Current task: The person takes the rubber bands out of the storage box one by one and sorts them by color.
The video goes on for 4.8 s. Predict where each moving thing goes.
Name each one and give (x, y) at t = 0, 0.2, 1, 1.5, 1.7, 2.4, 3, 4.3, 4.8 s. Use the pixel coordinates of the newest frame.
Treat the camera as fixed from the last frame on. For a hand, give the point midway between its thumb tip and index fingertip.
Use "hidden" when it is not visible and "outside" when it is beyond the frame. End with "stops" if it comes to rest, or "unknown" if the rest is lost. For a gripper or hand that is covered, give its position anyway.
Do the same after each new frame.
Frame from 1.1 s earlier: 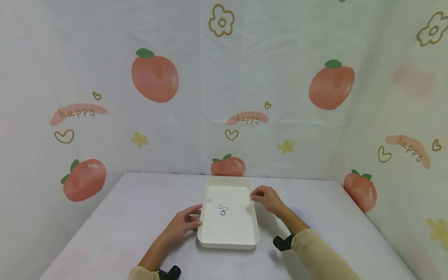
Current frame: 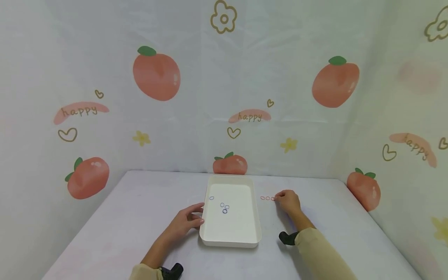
blue rubber band: (227, 207) (227, 207) (227, 207) (227, 207) (227, 207) (227, 207) (227, 207) (227, 207) (233, 198)
right hand: (275, 200) (277, 200) (278, 197) (268, 186) (260, 182) (239, 184) (225, 199) (225, 206) (231, 198)

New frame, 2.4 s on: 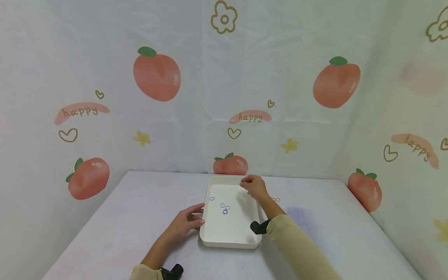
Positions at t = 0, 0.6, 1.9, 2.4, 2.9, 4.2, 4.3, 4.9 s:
blue rubber band: (227, 208) (227, 208) (228, 207) (233, 199) (249, 193) (264, 203) stops
right hand: (239, 184) (226, 200) (226, 206) (232, 198) (248, 194) (263, 203) (263, 203) (264, 198)

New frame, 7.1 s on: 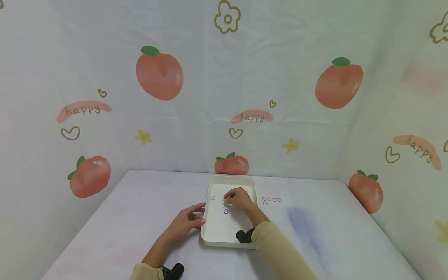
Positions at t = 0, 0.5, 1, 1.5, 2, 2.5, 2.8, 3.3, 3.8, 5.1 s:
blue rubber band: (223, 205) (223, 205) (223, 205) (226, 201) (234, 196) (250, 195) (261, 197) (269, 203) stops
right hand: (222, 201) (220, 205) (221, 206) (224, 201) (231, 197) (248, 195) (260, 198) (269, 203) (271, 204) (258, 190)

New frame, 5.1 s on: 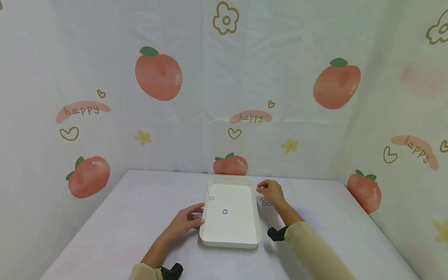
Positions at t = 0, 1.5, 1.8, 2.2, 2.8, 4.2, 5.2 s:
blue rubber band: (225, 212) (225, 212) (225, 212) (225, 210) (223, 211) (225, 207) (252, 197)
right hand: (256, 190) (222, 211) (222, 213) (222, 212) (222, 209) (223, 206) (249, 197)

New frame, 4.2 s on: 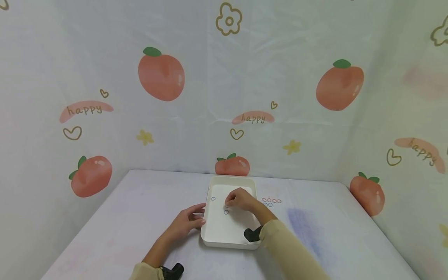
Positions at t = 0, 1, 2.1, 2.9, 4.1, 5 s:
blue rubber band: (226, 208) (253, 198) (275, 206) stops
right hand: (224, 207) (251, 198) (274, 206) (275, 205) (269, 196) (247, 192)

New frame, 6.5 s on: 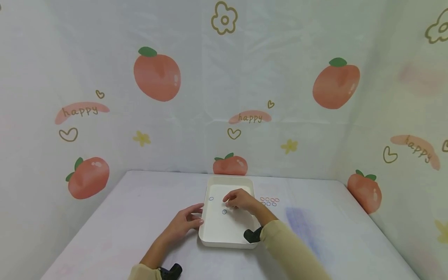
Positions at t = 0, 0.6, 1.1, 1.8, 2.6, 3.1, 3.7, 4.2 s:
blue rubber band: (224, 212) (224, 212) (226, 215) (225, 214) (241, 198) (258, 198) (274, 202) (279, 204)
right hand: (223, 206) (221, 212) (223, 216) (223, 215) (239, 198) (258, 198) (273, 203) (278, 205)

